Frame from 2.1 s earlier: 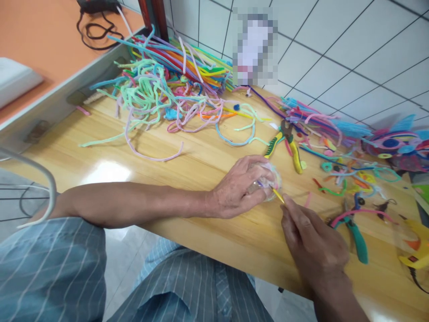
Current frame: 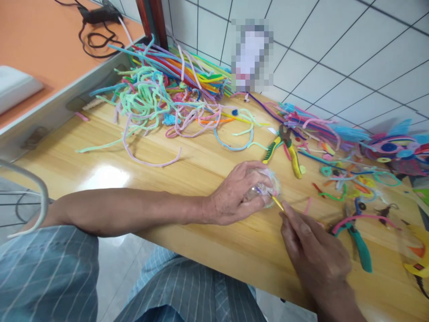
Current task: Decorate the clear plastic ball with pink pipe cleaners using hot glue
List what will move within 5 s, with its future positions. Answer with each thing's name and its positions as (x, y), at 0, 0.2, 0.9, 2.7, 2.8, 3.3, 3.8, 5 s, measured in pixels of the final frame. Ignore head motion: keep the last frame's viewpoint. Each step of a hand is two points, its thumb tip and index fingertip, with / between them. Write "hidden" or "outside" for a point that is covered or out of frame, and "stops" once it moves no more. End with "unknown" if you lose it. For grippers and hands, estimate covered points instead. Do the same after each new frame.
clear plastic ball: (263, 188) (261, 190) (263, 189) (263, 190) (263, 189) (265, 189) (266, 226) (266, 226)
slim yellow and black craft tool: (280, 206) (280, 206) (284, 199) hidden hidden (313, 177) stops
left hand: (267, 201)/(275, 191) (265, 206)/(274, 189) (268, 198)/(274, 182) (264, 198)/(270, 180) (265, 198)/(271, 180) (265, 198)/(271, 174) (287, 227)/(291, 215) (277, 200)/(267, 198)
right hand: (290, 214)/(284, 198) (288, 214)/(291, 200) (288, 206)/(286, 189) unknown

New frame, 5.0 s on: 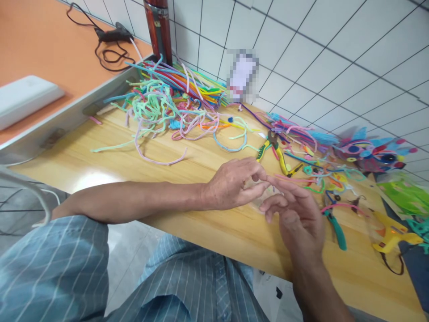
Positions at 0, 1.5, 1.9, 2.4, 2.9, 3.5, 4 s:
left hand: (267, 184)/(260, 184) (282, 211)/(281, 216) (277, 207)/(268, 210) (276, 201)/(276, 204) (273, 201)/(273, 206) (273, 201)/(270, 207) (282, 204)/(273, 211)
right hand: (286, 210)/(280, 183) (283, 212)/(276, 214) (302, 207)/(291, 200) (285, 201)/(282, 204) (275, 203)/(277, 204) (278, 203)/(277, 204) (279, 205)/(281, 205)

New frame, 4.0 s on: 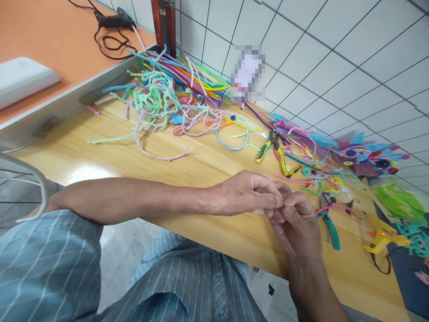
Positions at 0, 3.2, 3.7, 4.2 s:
left hand: (286, 204)/(277, 211) (269, 179)/(265, 167) (265, 186)/(259, 164) (270, 186)/(263, 165)
right hand: (283, 205)/(284, 205) (280, 186)/(272, 171) (274, 182)/(265, 174) (275, 182)/(268, 175)

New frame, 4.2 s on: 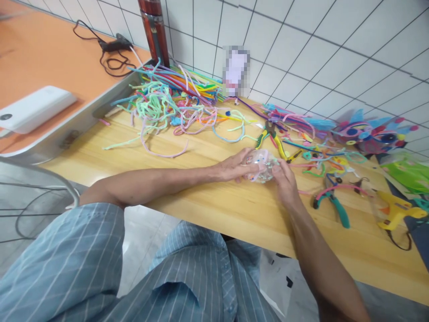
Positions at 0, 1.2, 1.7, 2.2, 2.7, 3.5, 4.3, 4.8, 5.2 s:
left hand: (266, 168)/(260, 152) (257, 164)/(263, 148) (259, 169)/(267, 151) (259, 160)/(264, 148) (262, 165)/(264, 149) (257, 169)/(266, 151) (259, 174)/(266, 155) stops
right hand: (272, 165)/(266, 161) (258, 173)/(265, 152) (257, 174)/(264, 152) (255, 178)/(267, 150) (252, 178)/(265, 152) (252, 181)/(266, 156) (253, 184)/(269, 156) stops

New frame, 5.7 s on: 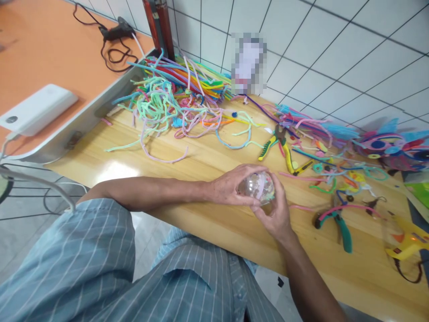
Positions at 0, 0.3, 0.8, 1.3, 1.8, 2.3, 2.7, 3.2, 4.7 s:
clear plastic ball: (257, 188) (257, 188) (260, 190) (279, 182) (272, 181) (284, 174) (286, 169) (276, 162) (275, 140)
left hand: (258, 210)/(270, 169) (258, 204)/(267, 168) (254, 217)/(273, 176) (257, 205)/(273, 161) (263, 199)/(283, 158) (282, 192)/(297, 151) (280, 178)/(294, 146) (275, 167)/(280, 143) (281, 148)/(270, 118)
right hand: (251, 203)/(272, 175) (250, 203)/(272, 175) (250, 206)/(274, 177) (303, 184)/(278, 167) (298, 177)/(262, 165) (307, 173)/(296, 151) (309, 165)/(296, 149) (294, 157)/(284, 146) (250, 185)/(248, 188)

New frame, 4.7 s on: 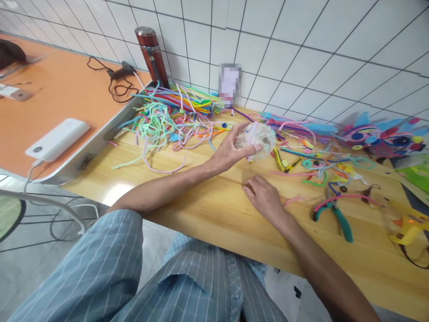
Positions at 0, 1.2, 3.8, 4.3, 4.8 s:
clear plastic ball: (256, 141) (261, 173) (253, 169) stops
bent pink pipe cleaner: (196, 134) (196, 134) hidden (199, 129) (208, 121)
left hand: (261, 147)/(251, 124) (264, 191)/(266, 156) (248, 100)/(238, 112) (192, 128)/(185, 130) (211, 109)/(214, 109)
right hand: (245, 186)/(243, 189) (359, 189)/(360, 176) unknown

